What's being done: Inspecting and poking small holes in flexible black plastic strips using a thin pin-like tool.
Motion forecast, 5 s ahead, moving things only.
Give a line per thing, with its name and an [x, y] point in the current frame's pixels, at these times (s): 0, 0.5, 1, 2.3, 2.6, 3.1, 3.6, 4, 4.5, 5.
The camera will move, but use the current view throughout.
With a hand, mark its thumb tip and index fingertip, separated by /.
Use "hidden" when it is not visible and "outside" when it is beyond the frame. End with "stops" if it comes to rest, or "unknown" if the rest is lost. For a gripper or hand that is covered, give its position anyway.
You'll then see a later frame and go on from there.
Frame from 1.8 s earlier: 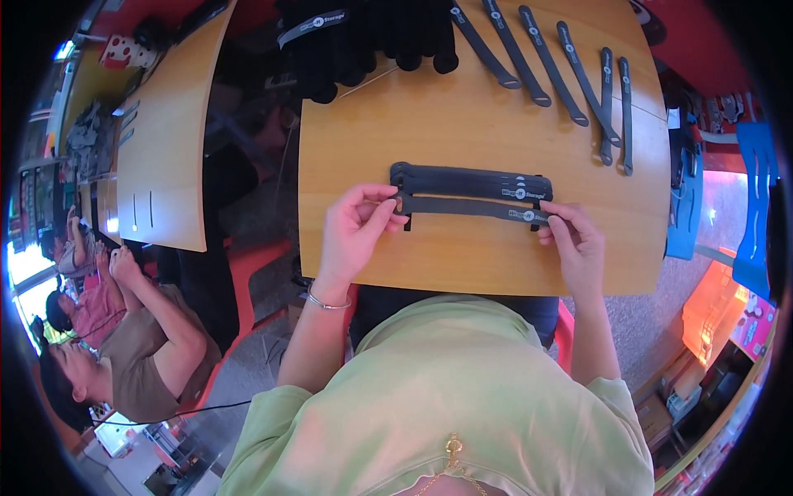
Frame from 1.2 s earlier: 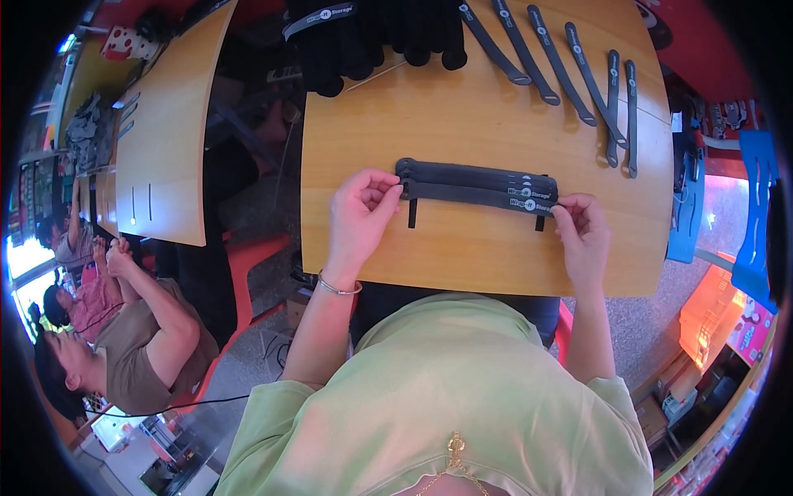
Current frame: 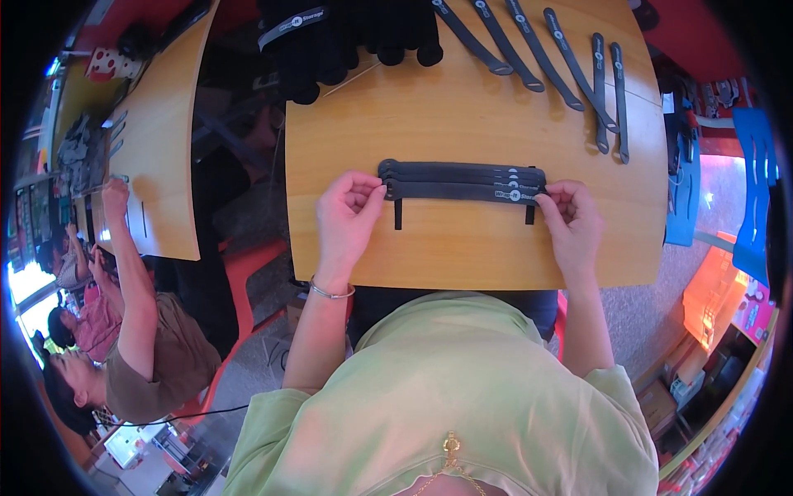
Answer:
black strap with white logo: [622, 102] [622, 102] [622, 102] [622, 102] [614, 94] [657, 152] [515, 239] [460, 220] [462, 205] [463, 195]
left hand: [385, 186]/[381, 183] [384, 186]/[380, 183] [383, 186]/[379, 183] [378, 182]/[370, 180] [365, 180]/[361, 179] [371, 192]/[366, 182] [439, 244]/[447, 228] [381, 224]/[387, 206] [377, 208]/[381, 195] [381, 195]/[377, 188]
right hand: [544, 194]/[553, 186] [543, 189]/[554, 182] [540, 187]/[555, 180] [585, 175]/[603, 165] [631, 106]/[650, 97] [647, 168]/[652, 162] [509, 235]/[516, 226] [548, 219]/[546, 206] [552, 210]/[553, 200] [552, 199]/[556, 192]

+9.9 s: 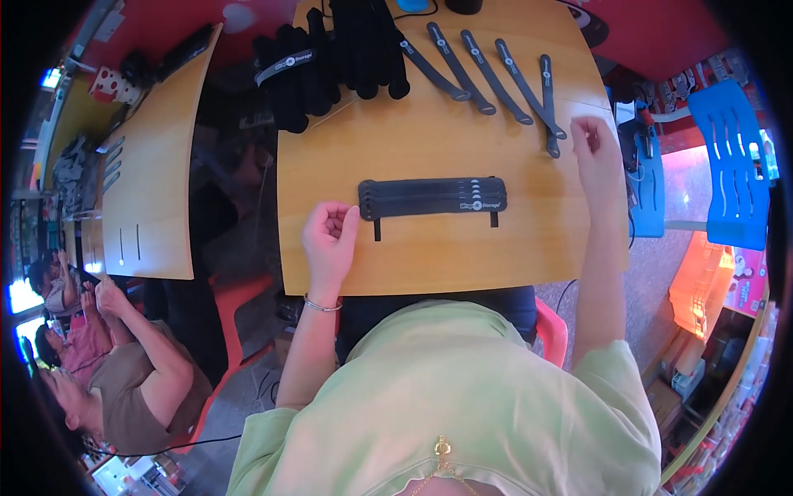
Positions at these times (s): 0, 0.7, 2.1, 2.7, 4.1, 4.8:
black strap with white logo: [528, 92] [528, 92] [546, 188] [446, 249] [438, 220] [438, 215]
black strap with white logo: [549, 104] [553, 108] [656, 157] [571, 126] stops
left hand: [359, 207]/[352, 208] [362, 208]/[356, 209] [532, 239]/[547, 240] [421, 264]/[431, 270] [367, 225]/[366, 215] [369, 216]/[365, 213]
right hand: [577, 126]/[580, 121] [534, 85]/[542, 80] [653, 159]/[642, 152] [514, 231]/[496, 204] [517, 216]/[513, 207] [517, 211]/[520, 205]

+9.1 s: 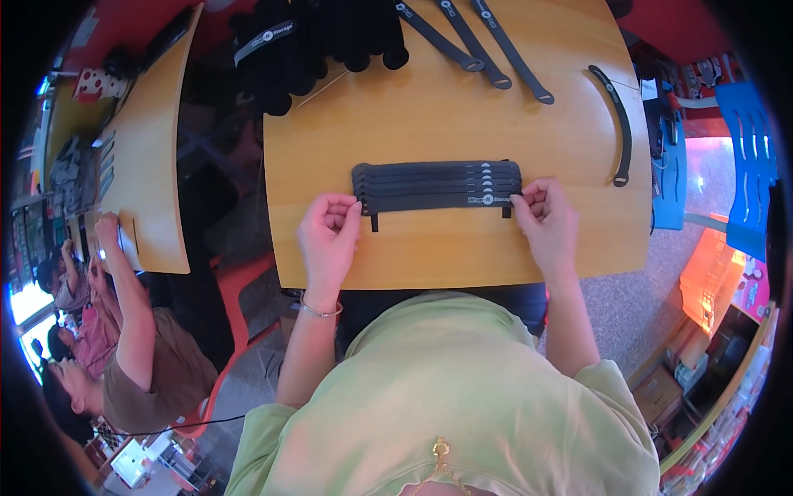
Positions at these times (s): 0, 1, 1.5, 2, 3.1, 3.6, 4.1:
black strap with white logo: [623, 123] [623, 123] [638, 147] [523, 205] [440, 228] [437, 217] [438, 213]
left hand: [360, 202]/[356, 201] [360, 203]/[354, 198] [361, 215]/[353, 198] [465, 242]/[483, 226] [362, 236]/[369, 221] [356, 225]/[358, 216] [359, 218]/[355, 213]
right hand: [519, 197]/[530, 192] [557, 182]/[567, 168] [639, 132]/[647, 123] [519, 197]/[521, 182] [526, 215]/[517, 203] [527, 216]/[522, 202] [530, 210]/[524, 198]

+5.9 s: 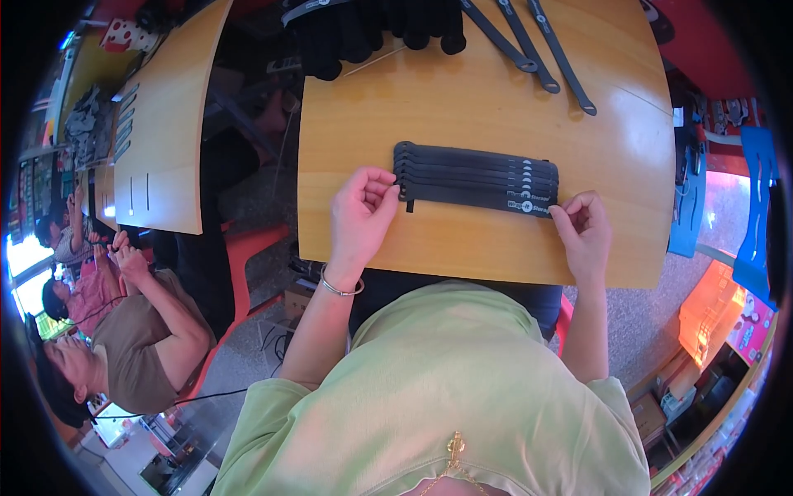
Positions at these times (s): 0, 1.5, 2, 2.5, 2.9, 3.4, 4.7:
black strap with white logo: [559, 56] [559, 56] [559, 56] [559, 56] [559, 56] [559, 56] [490, 229]
right hand: [557, 205]/[573, 209] [551, 200]/[566, 205] [552, 200]/[566, 204] [552, 201]/[565, 204] [551, 201]/[565, 198] [593, 137]/[600, 133] [575, 229]/[577, 223]

